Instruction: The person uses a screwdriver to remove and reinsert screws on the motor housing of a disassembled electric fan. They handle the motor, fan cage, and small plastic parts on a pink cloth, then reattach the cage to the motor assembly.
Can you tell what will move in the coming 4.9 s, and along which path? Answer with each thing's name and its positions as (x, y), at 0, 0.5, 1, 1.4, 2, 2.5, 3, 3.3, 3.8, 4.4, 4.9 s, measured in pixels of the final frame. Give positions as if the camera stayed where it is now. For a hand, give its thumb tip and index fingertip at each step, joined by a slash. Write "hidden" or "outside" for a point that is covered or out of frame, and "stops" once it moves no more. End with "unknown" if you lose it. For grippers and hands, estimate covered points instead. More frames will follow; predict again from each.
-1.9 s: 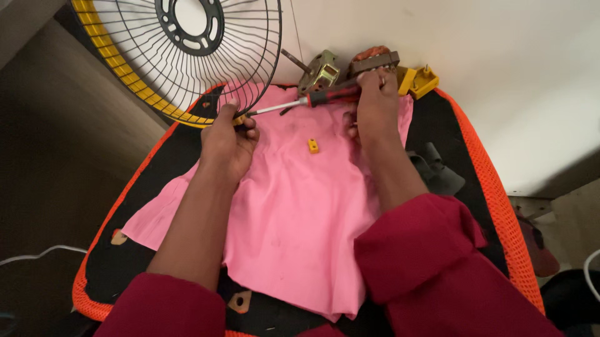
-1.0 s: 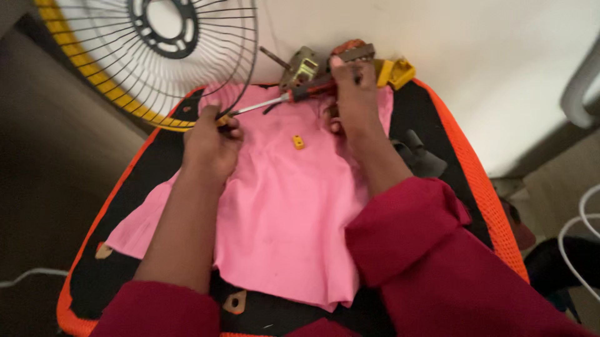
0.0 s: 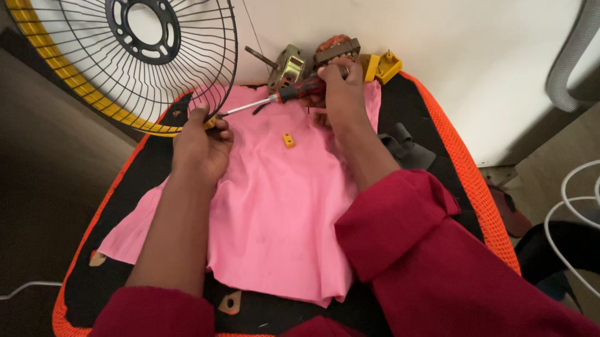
black wire fan cage with yellow rim: (139, 33) (139, 33) (139, 35) (138, 36) (138, 36) (137, 31) (134, 30) (140, 29) (146, 30) (148, 32) (167, 16)
right hand: (322, 67)/(330, 66) (322, 66)/(330, 73) (322, 67)/(326, 74) (325, 64)/(326, 72) (324, 62)/(326, 79) (327, 63)/(329, 76) (327, 68)/(332, 71) (326, 69)/(332, 72) (333, 65)/(333, 72) (327, 69)/(332, 75) (327, 67)/(338, 71)

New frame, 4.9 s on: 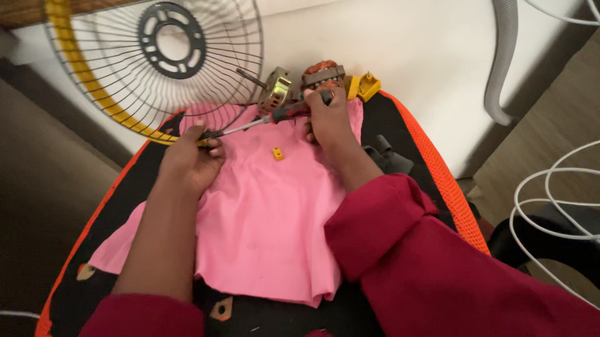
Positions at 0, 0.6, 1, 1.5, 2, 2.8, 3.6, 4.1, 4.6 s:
black wire fan cage with yellow rim: (165, 47) (173, 45) (188, 44) (183, 44) (188, 56) (176, 53) (169, 65) (171, 72) (169, 70)
red and black screwdriver: (277, 116) (270, 116) (271, 115) (269, 114) (271, 127) (266, 119) (274, 121) (275, 117) (265, 120)
left hand: (198, 123)/(201, 130) (181, 119)/(192, 129) (189, 122)/(198, 131) (174, 117)/(191, 130) (179, 133)/(198, 145) (157, 123)/(189, 133) (155, 130)/(185, 137) stops
right hand: (307, 90)/(318, 93) (305, 87)/(312, 95) (305, 87)/(312, 94) (301, 86)/(310, 89) (303, 94)/(310, 97) (297, 89)/(302, 93) (309, 89)/(312, 89) (313, 89)/(316, 91) (301, 92)/(306, 95)

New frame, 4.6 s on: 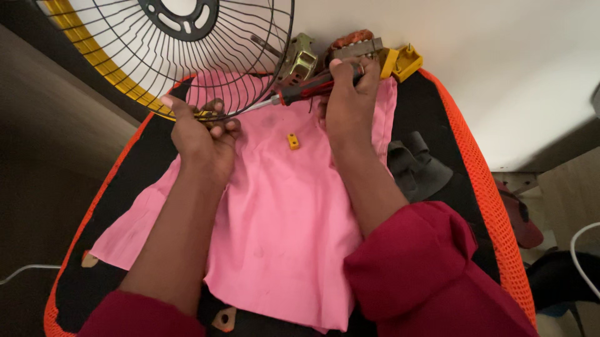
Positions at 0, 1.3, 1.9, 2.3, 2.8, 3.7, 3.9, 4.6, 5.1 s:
black wire fan cage with yellow rim: (174, 19) (177, 11) (152, 24) (151, 28) (150, 27) (152, 31) (152, 32) (145, 6) (147, 7)
red and black screwdriver: (291, 95) (302, 91) (295, 93) (296, 91) (295, 93) (293, 91) (291, 90) (294, 91) (290, 95)
left hand: (159, 96)/(197, 107) (165, 97)/(199, 111) (161, 103)/(192, 111) (160, 102)/(193, 112) (161, 102)/(194, 112) (172, 98)/(199, 109) (171, 98)/(202, 108) stops
right hand: (339, 61)/(345, 64) (346, 62)/(346, 70) (343, 60)/(344, 71) (344, 59)/(345, 67) (343, 60)/(344, 70) (339, 56)/(339, 63) (336, 60)/(344, 59) (329, 66)/(342, 58) (326, 76)/(343, 71)

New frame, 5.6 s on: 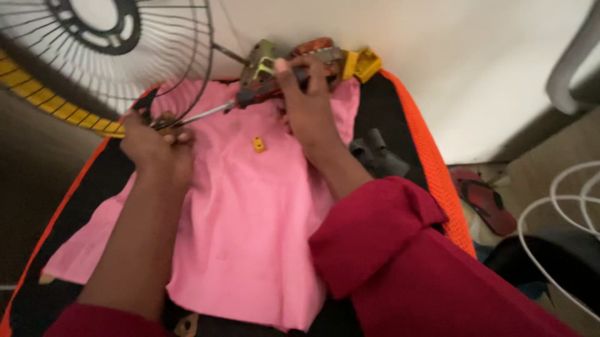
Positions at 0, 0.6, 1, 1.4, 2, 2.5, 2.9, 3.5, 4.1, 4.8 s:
black wire fan cage with yellow rim: (89, 23) (114, 21) (174, 19) (131, 21) (78, 48) (82, 46) (83, 47) (83, 47) (83, 42) (87, 36)
left hand: (128, 109)/(145, 109) (120, 103)/(148, 114) (127, 93)/(158, 112) (100, 102)/(144, 114) (110, 119)/(154, 120) (115, 115)/(153, 117) (114, 116)/(151, 121) (117, 115)/(155, 115) (119, 112)/(157, 112) (128, 111)/(163, 111)
right hand: (279, 70)/(290, 68) (286, 69)/(290, 73) (279, 72)/(286, 79) (279, 72)/(283, 76) (294, 68)/(298, 72) (292, 66)/(296, 73) (292, 68)/(295, 77) stops

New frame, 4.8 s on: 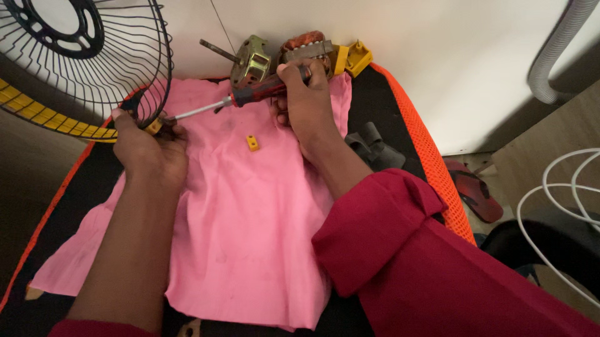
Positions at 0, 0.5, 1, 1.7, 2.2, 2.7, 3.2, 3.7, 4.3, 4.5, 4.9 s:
black wire fan cage with yellow rim: (64, 33) (65, 39) (70, 33) (70, 34) (70, 31) (61, 37) (63, 43) (65, 48) (60, 44) (52, 48) (49, 46)
right hand: (282, 67)/(286, 69) (292, 66)/(295, 67) (283, 63)/(291, 56) (286, 62)/(292, 56) (284, 60)/(291, 53) (285, 62)/(290, 56) (278, 64)/(284, 57) (281, 63)/(290, 56) (287, 64)/(292, 63) (292, 61)/(295, 64) (287, 62)/(291, 68)

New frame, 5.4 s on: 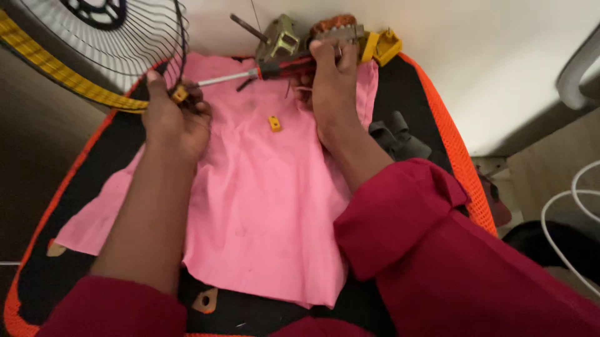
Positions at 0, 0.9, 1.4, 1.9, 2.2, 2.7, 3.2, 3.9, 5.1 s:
black wire fan cage with yellow rim: (88, 19) (111, 26) (110, 42) (101, 27) (96, 4) (96, 4) (95, 4) (77, 24) (94, 43)
red and black screwdriver: (268, 70) (267, 83) (260, 80) (259, 79) (259, 80) (250, 86) (262, 78) (259, 73) (252, 79)
left hand: (146, 75)/(177, 82) (152, 86)/(170, 89) (142, 82)/(168, 90) (139, 86)/(163, 92) (140, 86)/(159, 93) (146, 85)/(163, 91) (145, 84)/(164, 91) (145, 88)/(162, 89) (142, 89)/(160, 89)
right hand: (316, 44)/(318, 49) (310, 40)/(315, 50) (305, 45)/(306, 62) (302, 43)/(299, 63) (308, 34)/(301, 66) (293, 52)/(296, 76) (307, 45)/(309, 69) (307, 40)/(308, 63) (297, 41)/(298, 54)

